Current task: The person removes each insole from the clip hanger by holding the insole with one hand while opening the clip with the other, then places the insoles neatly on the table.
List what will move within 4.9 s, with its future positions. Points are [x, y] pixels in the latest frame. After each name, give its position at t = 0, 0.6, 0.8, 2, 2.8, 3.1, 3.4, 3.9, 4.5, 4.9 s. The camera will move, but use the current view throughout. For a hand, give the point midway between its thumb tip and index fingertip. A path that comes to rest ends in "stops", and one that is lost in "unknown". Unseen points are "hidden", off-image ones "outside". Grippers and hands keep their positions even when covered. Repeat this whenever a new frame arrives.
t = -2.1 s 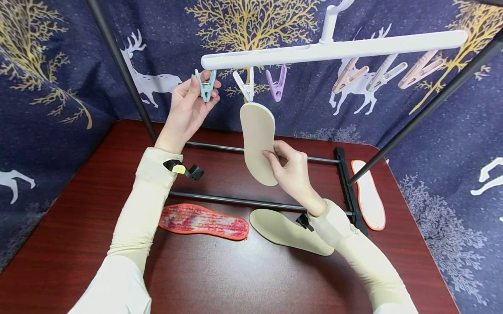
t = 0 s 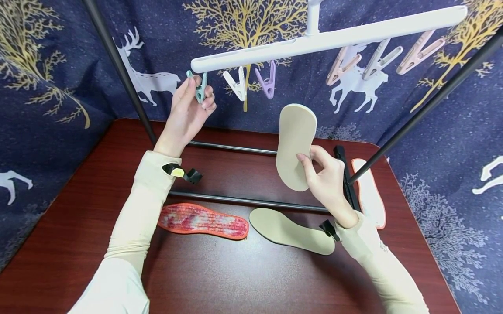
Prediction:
beige insole: [295, 147] [308, 149] [312, 149] [331, 156] [348, 162] [353, 165] [355, 167] [366, 178] [397, 179] [410, 176]
left hand: [194, 82] [197, 80] [201, 81] [208, 90] stops
right hand: [300, 152] [312, 154] [317, 155] [336, 161] [349, 165] [355, 166] [359, 166] [372, 176] [399, 176] [417, 176]

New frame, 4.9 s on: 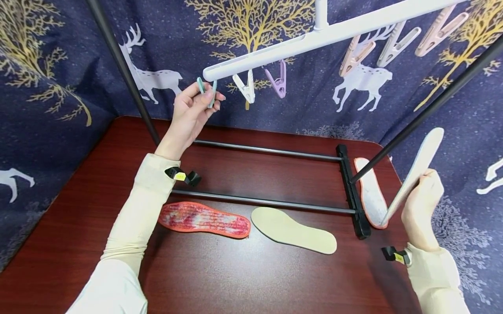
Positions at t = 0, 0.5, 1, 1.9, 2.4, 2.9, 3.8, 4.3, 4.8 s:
beige insole: [414, 175] [418, 179] [416, 180] [406, 185] [399, 187] [396, 188] [392, 189] hidden hidden
right hand: [421, 176] [426, 178] [429, 179] [417, 177] [412, 182] unknown

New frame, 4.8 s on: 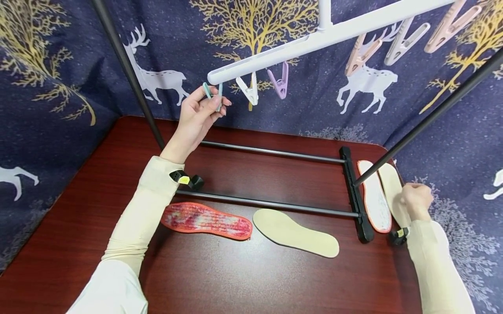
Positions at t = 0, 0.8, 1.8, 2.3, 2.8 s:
white clip hanger: [328, 37] [325, 43] [311, 45] [305, 45] [300, 45]
left hand: [217, 96] [210, 86] [196, 71] [193, 65] [190, 57]

